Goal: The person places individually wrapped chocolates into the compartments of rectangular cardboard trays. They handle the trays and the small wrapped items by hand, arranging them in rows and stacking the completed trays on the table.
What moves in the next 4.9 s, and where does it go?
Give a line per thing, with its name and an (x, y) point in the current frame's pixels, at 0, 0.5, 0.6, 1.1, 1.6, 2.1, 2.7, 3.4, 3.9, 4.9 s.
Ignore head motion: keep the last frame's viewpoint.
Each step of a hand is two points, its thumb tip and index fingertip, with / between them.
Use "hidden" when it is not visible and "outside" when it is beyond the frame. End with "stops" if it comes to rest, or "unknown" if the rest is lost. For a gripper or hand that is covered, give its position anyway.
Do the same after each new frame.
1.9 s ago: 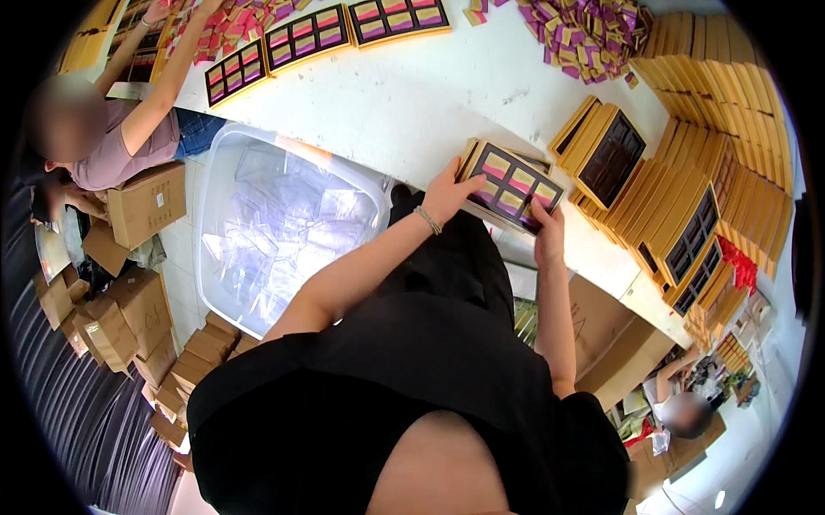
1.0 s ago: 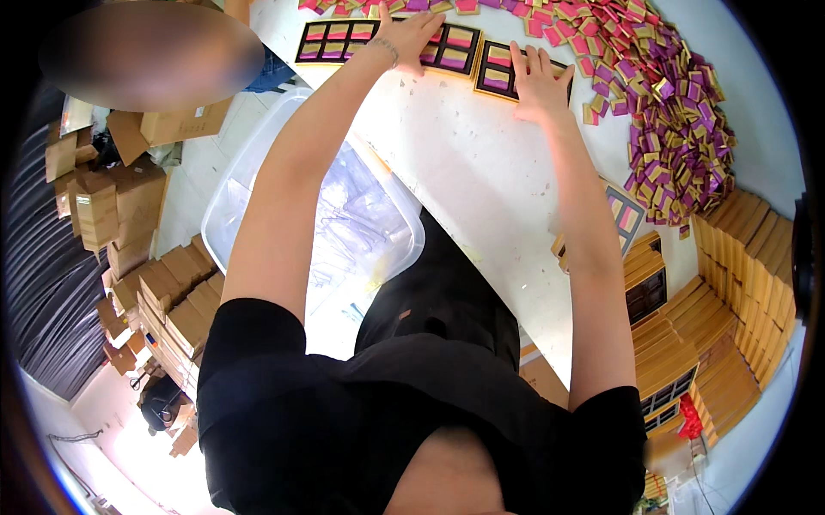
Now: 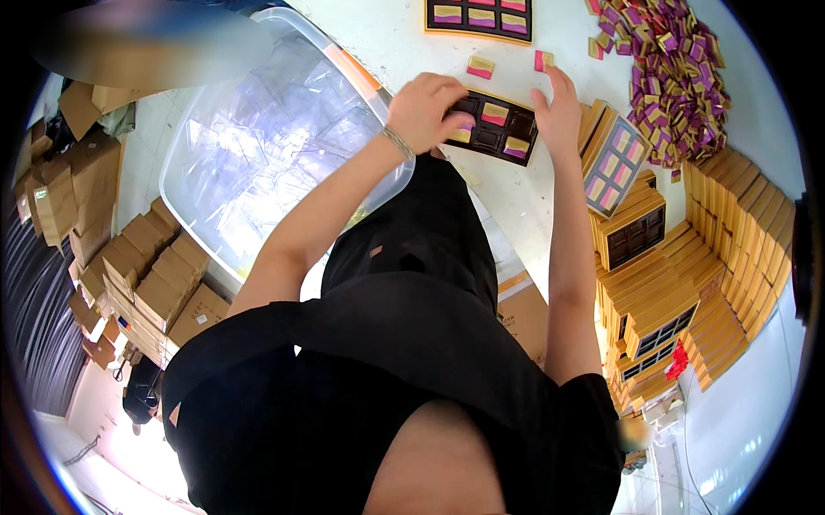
purple and gold wrapped chocolate: hidden hidden hidden (412, 140) (412, 140) (409, 144) (475, 318) (509, 132) (488, 137) (489, 140)
left hand: (460, 113)/(463, 93) (465, 131)/(471, 107) (456, 136)/(463, 113) (422, 210)/(424, 205) (398, 133)/(390, 128) (410, 134)/(405, 132) (464, 293)/(476, 290) (452, 153)/(467, 125) (453, 150)/(462, 123) (449, 132)/(465, 127)
right hand: (529, 90)/(546, 65) (514, 205)/(515, 194) (492, 239)/(492, 229) (430, 279)/(446, 282) (444, 289)/(459, 296) (445, 292)/(459, 298) (476, 303)/(480, 290) (514, 133)/(521, 125) (495, 137)/(499, 129) (478, 169)/(497, 135)

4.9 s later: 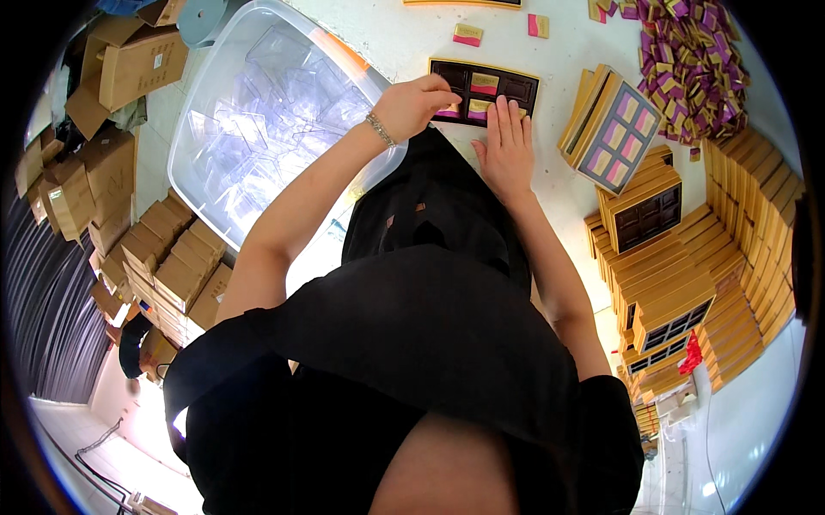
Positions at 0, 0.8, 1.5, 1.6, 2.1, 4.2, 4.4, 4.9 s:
pink and gold wrapped chocolate: (468, 35) (465, 38) (469, 60) (469, 63) (472, 79) (459, 77) stops
pink and gold wrapped chocolate: (538, 26) (512, 80) (519, 84) (520, 85) (525, 88) hidden hidden hidden
left hand: (439, 104)/(456, 98) (467, 44)/(480, 28) (465, 133)/(462, 84) (471, 130)/(467, 81) (359, 102)/(340, 80) (262, 98)/(265, 82) outside outside
right hand: (475, 142)/(492, 105) (526, 93)/(518, 72) (480, 125)/(492, 86) (480, 123)/(489, 84) (495, 130)/(519, 90) (496, 130)/(495, 61) (497, 131)/(497, 65) (490, 130)/(490, 64)

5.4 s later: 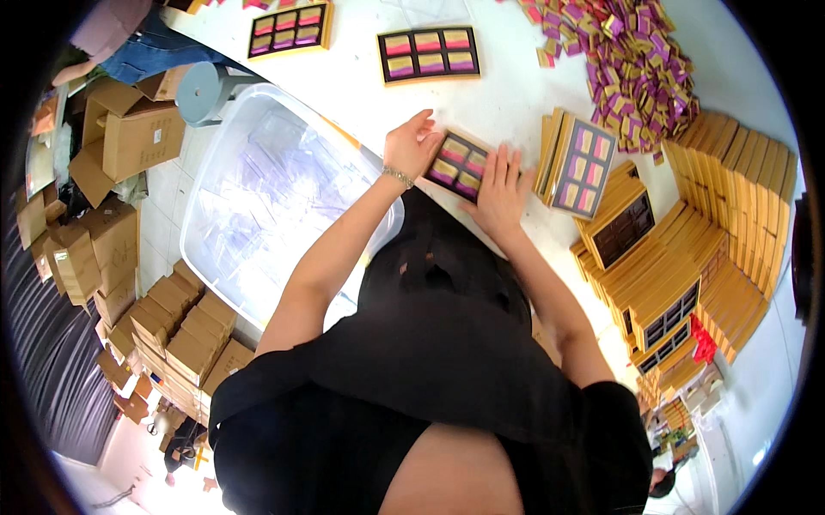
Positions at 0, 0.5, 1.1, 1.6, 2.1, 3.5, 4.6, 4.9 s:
gold six-slot tray of chocolates: (467, 167) (480, 178) stops
gold six-slot tray of chocolates: (428, 55) (438, 76) (408, 94) (423, 88) (422, 75) (452, 67) stops
gold six-slot tray of chocolates: (289, 31) (289, 31) (289, 31) (289, 31) (289, 31) (307, 33) (385, 70) (389, 72)
clear plastic lid: (467, 167) (480, 178) stops
clear plastic lid: (419, 10) outside (401, 103) (418, 87) (418, 74) (456, 70) stops
clear plastic lid: hidden hidden outside outside outside outside (387, 70) (389, 73)
left hand: (436, 129)/(426, 107) (407, 113)/(387, 56) (373, 58)/(365, 49) (377, 84)/(375, 80) (394, 73)/(379, 66) (292, 23)/(278, 11) (341, 68)/(336, 66) (344, 71)/(330, 66)
right hand: (462, 205)/(494, 152) (405, 14)/outside (458, 124)/(438, 40) (450, 128)/(419, 70) (448, 114)/(422, 59) (390, 8)/outside (407, 112)/(386, 51) (399, 108)/(381, 53)

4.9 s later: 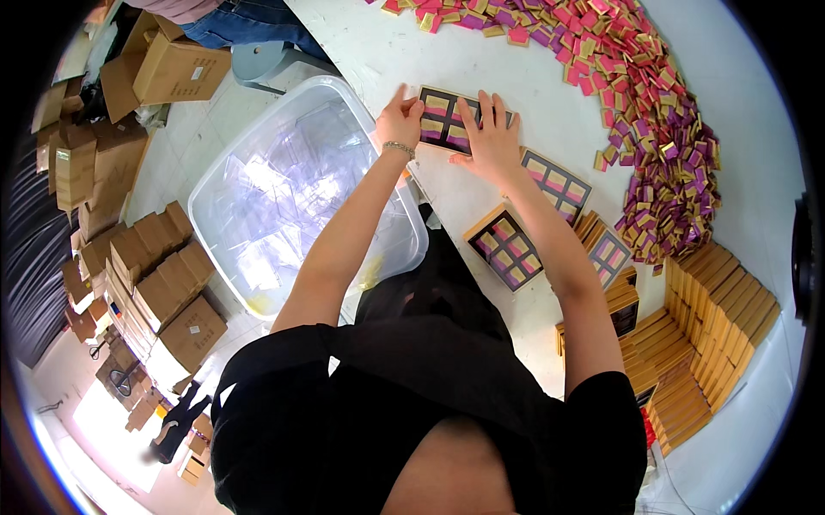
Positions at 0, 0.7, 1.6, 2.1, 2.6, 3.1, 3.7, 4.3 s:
stack of filled, lidded chocolate trays: (605, 252) (605, 252) (605, 252) (605, 252) (585, 262) (681, 322) (688, 412) (681, 422)
gold six-slot tray of chocolates: (505, 248) (505, 248) (496, 267) (605, 297) hidden hidden hidden hidden
gold six-slot tray of chocolates: (554, 188) (550, 208) (524, 300) (634, 364) hidden hidden hidden hidden
gold six-slot tray of chocolates: (465, 125) (542, 176) (511, 256) (622, 300) (600, 268) (691, 333) (693, 416) (688, 423)
clear plastic lid: (465, 125) (542, 177) (513, 261) (624, 305) (602, 270) (690, 332) (693, 416) (688, 424)
left hand: (420, 101)/(407, 89) (519, 156)/(504, 136) (499, 235)/(503, 218) (632, 261)/(634, 238) (586, 220)/(594, 221) (721, 263)/(708, 292) (718, 373)/(699, 378) (711, 408)/(700, 404)
right hand: (458, 157)/(463, 101) (567, 173)/(600, 147) (516, 280)/(524, 269) (593, 321)/(609, 321) (647, 221)/(610, 213) (732, 318)/(709, 284) (715, 449)/(719, 428) (683, 438)/(689, 429)

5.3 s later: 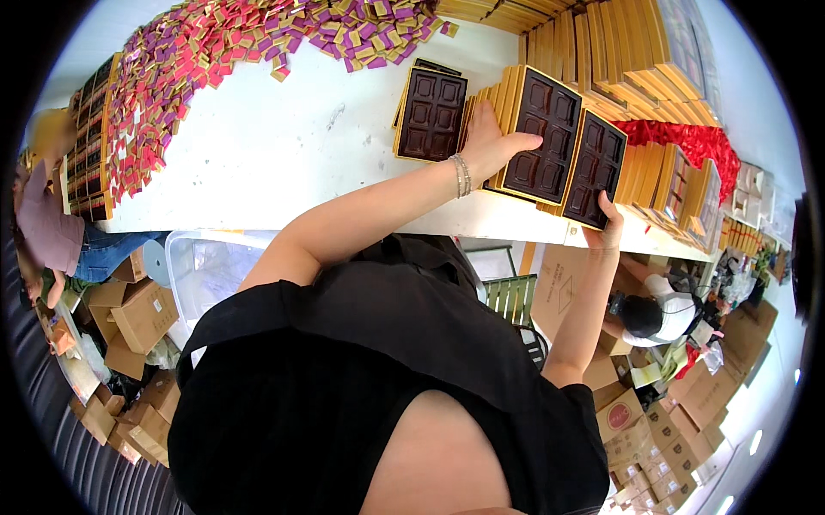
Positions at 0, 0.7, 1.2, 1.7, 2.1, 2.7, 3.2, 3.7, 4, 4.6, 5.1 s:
gold tray with dark brown insert: (540, 135) (545, 141) (263, 151) (244, 187) (187, 205) (194, 173) (174, 120) (174, 120) (174, 120) (204, 93) (216, 131)
gold tray with dark brown insert: hidden hidden hidden hidden (234, 194) (234, 153) (222, 165) (203, 228) (226, 188) (273, 208) (273, 208)
gold tray with dark brown insert: hidden hidden hidden (236, 204) (216, 207) (216, 207) (216, 207) (216, 207) (216, 207) (274, 178) (309, 172)
gold tray with dark brown insert: (596, 170) (599, 170) (419, 112) (283, 120) (313, 114) (325, 97) (308, 62) (220, 166) (220, 166) (228, 130) (230, 164)
gold tray with dark brown insert: hidden hidden hidden (296, 131) (322, 140) (329, 126) (286, 95) stops
gold tray with dark brown insert: hidden hidden hidden (273, 148) (263, 166) (263, 166) (263, 166) (264, 166) (282, 161) (303, 135) (311, 135)
left hand: (540, 141)/(493, 104) (538, 152)/(494, 102) (302, 157)/(291, 97) (270, 193)/(257, 197) (218, 209)/(219, 203) (225, 177)/(225, 178) (226, 137)/(194, 138) (190, 229)/(188, 222) (224, 191)/(192, 183) (252, 163)/(255, 110) (283, 177)/(264, 139)
right hand: (604, 192)/(593, 173) (601, 196)/(598, 175) (436, 155)/(440, 110) (299, 116)/(290, 107) (331, 113)/(323, 106) (341, 95)/(338, 80) (319, 58)/(319, 37) (263, 186)/(262, 142) (300, 197)/(309, 138) (333, 174)/(303, 119) (346, 161)/(303, 124)

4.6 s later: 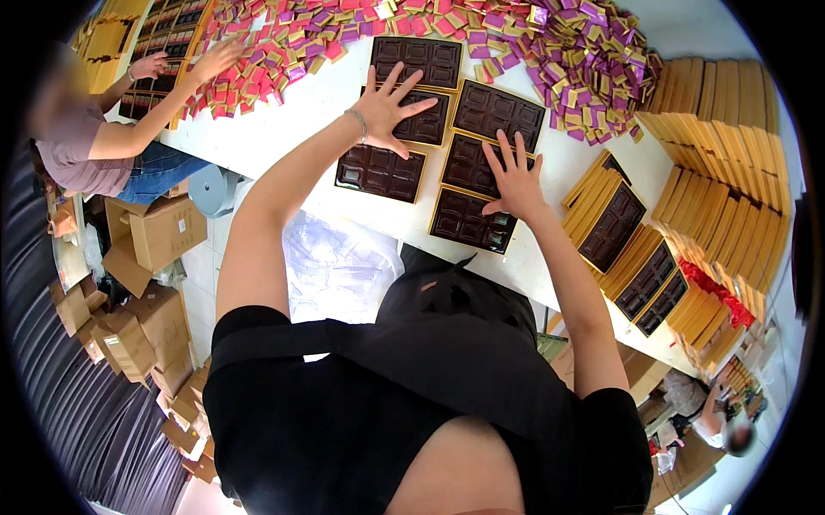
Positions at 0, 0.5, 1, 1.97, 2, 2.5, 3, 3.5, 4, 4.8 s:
gold tray with dark brown insert: (415, 62) (387, 107) stops
gold tray with dark brown insert: (473, 220) (498, 224) stops
gold tray with dark brown insert: (407, 116) (402, 162) (406, 154) stops
pink and gold wrapped chocolate: hidden hidden (433, 27) (458, 108) stops
pink and gold wrapped chocolate: hidden hidden (450, 33) (491, 99) (491, 99) (488, 105) stops
pink and gold wrapped chocolate: hidden hidden hidden hidden hidden hidden (483, 72) (513, 104) stops
purple and gold wrapped chocolate: hidden hidden hidden hidden hidden (495, 73) (524, 84) (516, 128) stops
purple and gold wrapped chocolate: hidden hidden hidden hidden hidden hidden hidden hidden (480, 46) (449, 85)
purple and gold wrapped chocolate: hidden hidden hidden hidden hidden hidden hidden hidden (517, 65) (496, 85)
left hand: (406, 159)/(433, 103) (438, 193)/(431, 140) (444, 36)/(445, 24) (471, 137)/(469, 101) (472, 133)/(469, 99) (476, 72)/(469, 61) (482, 83)/(480, 66) (502, 127)/(519, 103) (479, 63)/(486, 47) (443, 85)/(437, 78)
right hand: (487, 214)/(485, 146) (507, 209)/(483, 150) (461, 26)/(452, 18) (497, 105)/(499, 100) (499, 104)/(499, 100) (498, 74)/(496, 64) (513, 82)/(526, 76) (498, 154)/(515, 128) (511, 77)/(515, 74) (495, 87)/(498, 81)

